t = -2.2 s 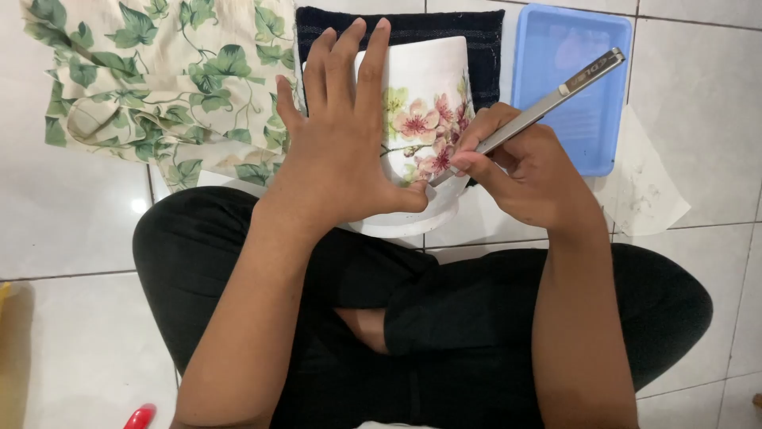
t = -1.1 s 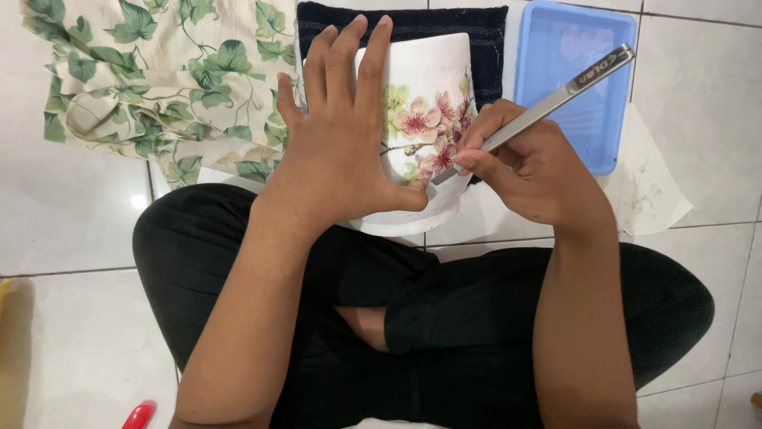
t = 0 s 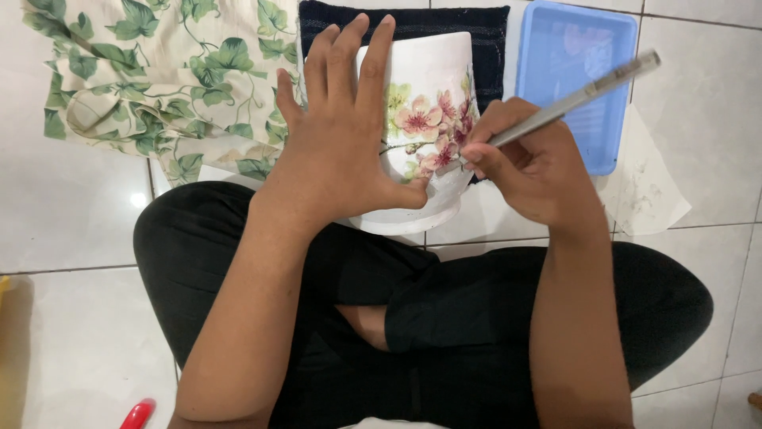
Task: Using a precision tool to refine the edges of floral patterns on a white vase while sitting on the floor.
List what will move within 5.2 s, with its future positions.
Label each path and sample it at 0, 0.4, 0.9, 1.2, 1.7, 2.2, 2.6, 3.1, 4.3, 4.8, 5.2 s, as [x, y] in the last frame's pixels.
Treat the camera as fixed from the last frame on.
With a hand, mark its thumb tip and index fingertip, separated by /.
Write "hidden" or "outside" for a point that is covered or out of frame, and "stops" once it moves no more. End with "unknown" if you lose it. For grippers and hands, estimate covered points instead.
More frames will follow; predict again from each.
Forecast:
silver craft knife: [554, 111] [534, 212] [510, 230] [510, 227] [510, 229] [511, 227] [516, 226] [511, 222] [530, 180] stops
left hand: [424, 185]/[387, 26] [434, 150]/[380, 32] [432, 156]/[380, 28] [429, 156]/[379, 29] [427, 157]/[376, 26] [423, 157]/[376, 28] [436, 155]/[381, 26] [428, 160]/[371, 24] [424, 162]/[371, 22] [423, 159]/[373, 21] [429, 164]/[362, 19]
right hand: [465, 158]/[471, 148] [473, 179]/[481, 191] [471, 192]/[473, 195] [471, 190]/[476, 193] [472, 193]/[476, 200] [471, 194]/[476, 199] [475, 193]/[480, 197] [471, 191]/[476, 196] [479, 169]/[483, 171] [479, 171]/[483, 175] [477, 174]/[482, 181]

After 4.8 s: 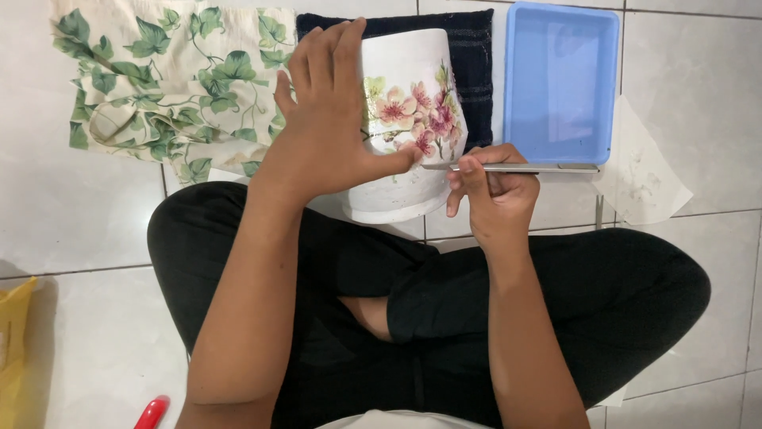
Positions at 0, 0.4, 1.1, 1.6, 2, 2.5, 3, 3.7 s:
silver craft knife: [512, 167] [509, 170] [507, 163] [511, 155] [516, 153] [498, 192] [495, 195] [515, 203]
left hand: [414, 153]/[360, 28] [420, 158]/[351, 26] [413, 157]/[358, 29] [411, 161]/[357, 33] [412, 163]/[356, 34] [417, 157]/[354, 27] [420, 145]/[361, 15] [405, 111]/[369, 16]
right hand: [464, 160]/[469, 164] [462, 162]/[468, 169] [458, 160]/[463, 165] [456, 157]/[464, 160] [468, 151]/[472, 157] [474, 169]/[470, 180] [478, 172]/[469, 179] [511, 186]/[488, 186]

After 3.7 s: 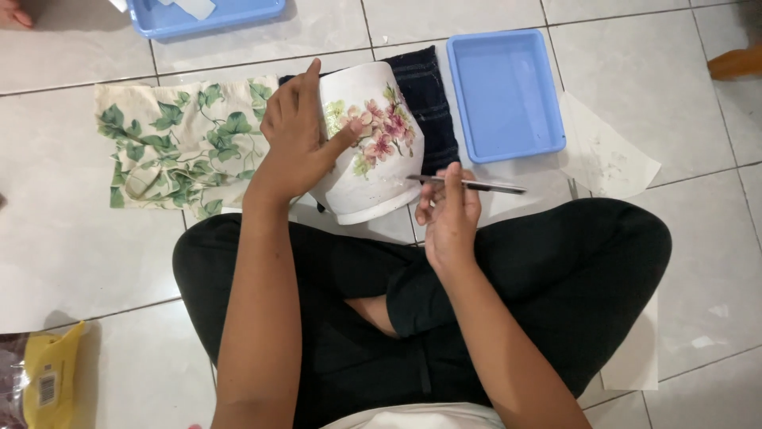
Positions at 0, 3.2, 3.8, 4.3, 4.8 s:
white floral vase: [363, 142] [394, 126] [373, 137] [354, 149] [333, 147]
silver craft knife: [467, 184] hidden hidden hidden [605, 233]
left hand: [359, 127]/[318, 65] [342, 92]/[338, 51] [333, 94]/[324, 57] [358, 169]/[301, 80] [332, 141]/[256, 80]

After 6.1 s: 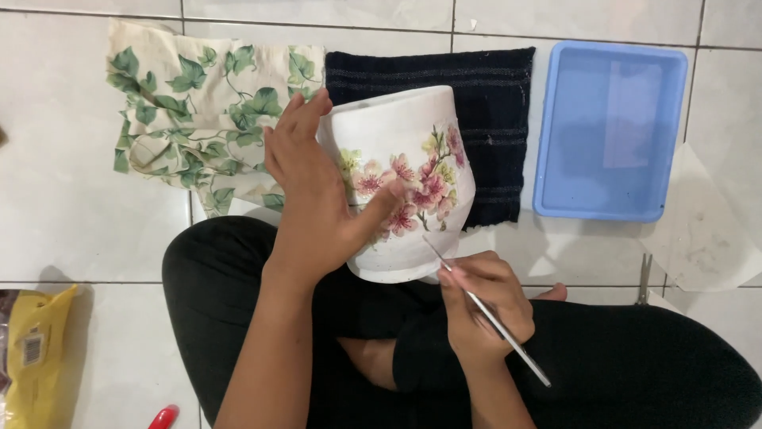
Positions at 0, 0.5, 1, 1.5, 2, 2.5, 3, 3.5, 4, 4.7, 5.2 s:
white floral vase: [394, 182] [395, 181] [393, 184] [398, 190] [409, 189] [412, 192] [412, 193] [408, 193] [399, 190] [400, 193] [403, 198]
silver craft knife: [487, 312] [542, 301] [518, 288] [485, 218] [487, 223] [514, 187] [516, 161] [516, 170] [507, 182] [442, 261] [431, 260]
left hand: [403, 183]/[327, 98] [403, 182]/[317, 94] [411, 182]/[318, 95] [419, 188]/[334, 112] [414, 177]/[340, 107] [409, 166]/[343, 103] [402, 174]/[348, 99] [398, 181]/[353, 95] [399, 171]/[340, 91] [384, 169]/[347, 83] [364, 166]/[354, 85]
right hand: [441, 272]/[460, 275] [517, 263]/[525, 242] [485, 250]/[506, 226] [414, 212]/[484, 167] [416, 213]/[482, 172] [422, 184]/[480, 130] [414, 160]/[475, 110] [445, 159]/[478, 119] [455, 161]/[470, 128] [405, 244]/[411, 209] [387, 246]/[407, 207]

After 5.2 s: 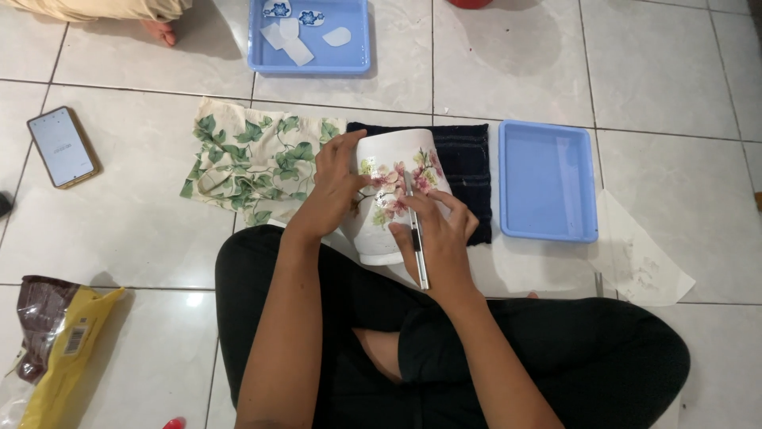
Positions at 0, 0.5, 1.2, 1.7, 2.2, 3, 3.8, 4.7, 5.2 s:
silver craft knife: [417, 234] [431, 217] [436, 177] [432, 173] [467, 199] [459, 279] [436, 279] [443, 269] [449, 260]
left hand: [371, 174]/[366, 131] [398, 188]/[360, 135] [391, 184]/[360, 138] [386, 176]/[361, 138] [389, 185]/[358, 142] [389, 187]/[362, 142] [402, 224]/[384, 147] unknown
right hand: [387, 222]/[400, 198] [402, 196]/[408, 179] [392, 181]/[417, 145] [389, 174]/[420, 144] [440, 179]/[449, 174] [435, 243]/[439, 248] [418, 255]/[433, 250] [428, 250]/[444, 243] [428, 240]/[438, 227]

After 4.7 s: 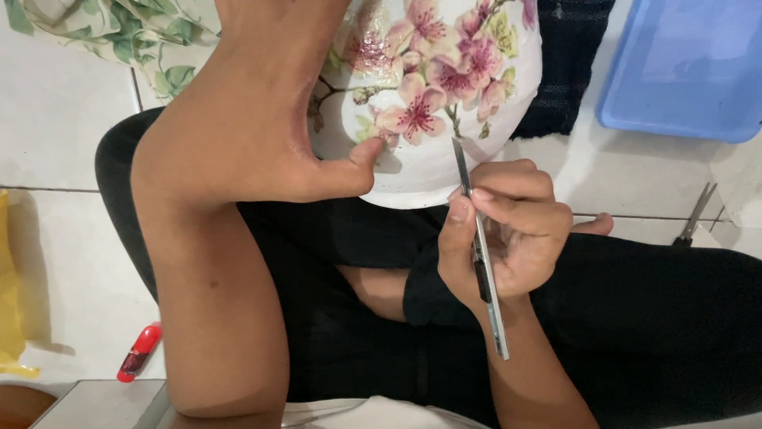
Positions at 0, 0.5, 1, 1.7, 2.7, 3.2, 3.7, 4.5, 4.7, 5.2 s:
white floral vase: hidden hidden [415, 65] [407, 67] [407, 68] hidden hidden [404, 68] [403, 68] [398, 69]
silver craft knife: [481, 248] [498, 228] [598, 183] [590, 187] [590, 184] [589, 184] [589, 188] [581, 202] [575, 214] [522, 240]
right hand: [456, 196]/[495, 197] [459, 173]/[488, 157] [492, 140]/[521, 129] [479, 138]/[507, 127] [481, 140]/[504, 127] [481, 139]/[506, 124] [481, 138]/[503, 130] [480, 143]/[501, 138] [481, 149]/[501, 144] [465, 165]/[488, 167]

